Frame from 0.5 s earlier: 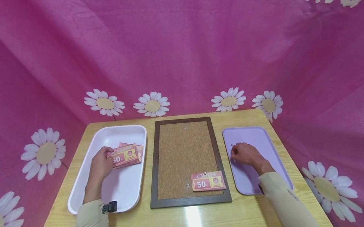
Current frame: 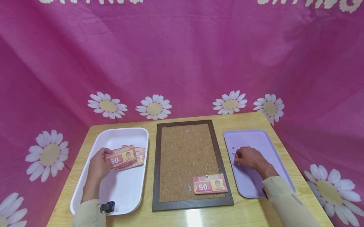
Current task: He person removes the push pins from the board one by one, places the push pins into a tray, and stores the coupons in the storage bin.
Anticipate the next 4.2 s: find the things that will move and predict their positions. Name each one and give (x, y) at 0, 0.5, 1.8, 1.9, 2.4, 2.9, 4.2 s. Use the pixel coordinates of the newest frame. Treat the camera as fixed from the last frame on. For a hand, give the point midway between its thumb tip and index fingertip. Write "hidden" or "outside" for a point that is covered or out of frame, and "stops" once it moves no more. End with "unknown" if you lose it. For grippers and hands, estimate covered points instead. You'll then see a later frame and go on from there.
pink and yellow 50 coupon: (121, 158) (124, 157) (127, 160) (127, 160) (127, 160) (126, 164) (126, 164)
left hand: (115, 154) (118, 152) (127, 155) (130, 154) (141, 156) (162, 162) (201, 177)
right hand: (236, 157) (237, 158) (237, 159) (237, 159) (235, 161) (225, 164) (213, 172)

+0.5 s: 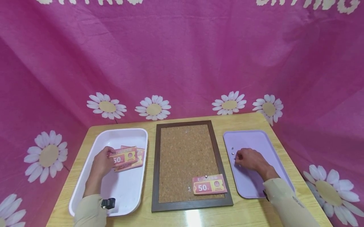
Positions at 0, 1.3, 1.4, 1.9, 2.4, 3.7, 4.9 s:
left hand: (118, 153) (126, 155) (129, 155) (141, 157) (161, 163) (200, 178) (200, 182)
right hand: (237, 158) (237, 159) (236, 159) (234, 161) (224, 165) (212, 172) (210, 173)

